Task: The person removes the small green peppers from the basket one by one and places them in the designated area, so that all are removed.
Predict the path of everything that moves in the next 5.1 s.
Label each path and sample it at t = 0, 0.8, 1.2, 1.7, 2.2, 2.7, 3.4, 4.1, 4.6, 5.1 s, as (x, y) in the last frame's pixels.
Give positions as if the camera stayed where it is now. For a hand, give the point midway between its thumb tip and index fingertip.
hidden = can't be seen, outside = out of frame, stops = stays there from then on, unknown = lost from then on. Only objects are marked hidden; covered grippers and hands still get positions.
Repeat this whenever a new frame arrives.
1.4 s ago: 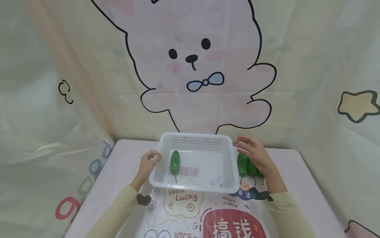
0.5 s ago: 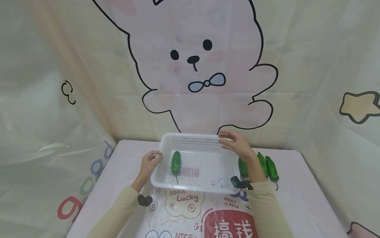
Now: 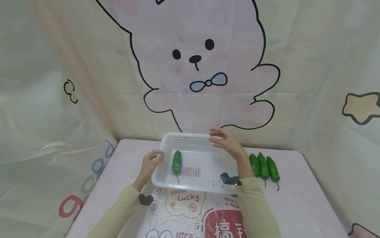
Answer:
small green pepper: (177, 163) (177, 163) (177, 163) (177, 163) (177, 163) (177, 163) (178, 163) (179, 160) (176, 156) (179, 151)
right hand: (212, 135) (196, 138) (189, 144) (184, 148) (181, 152) (179, 154) (177, 156) (179, 153) (178, 149) (182, 144)

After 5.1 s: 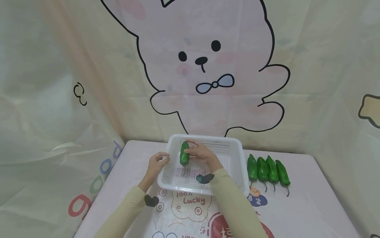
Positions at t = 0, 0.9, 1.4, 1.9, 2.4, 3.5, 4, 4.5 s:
small green pepper: (185, 153) (192, 147) (195, 145) (202, 147) (211, 149) (239, 155) (253, 159) (261, 164)
right hand: (188, 146) (194, 137) (198, 136) (205, 138) (215, 139) (245, 145) (259, 149) (266, 154)

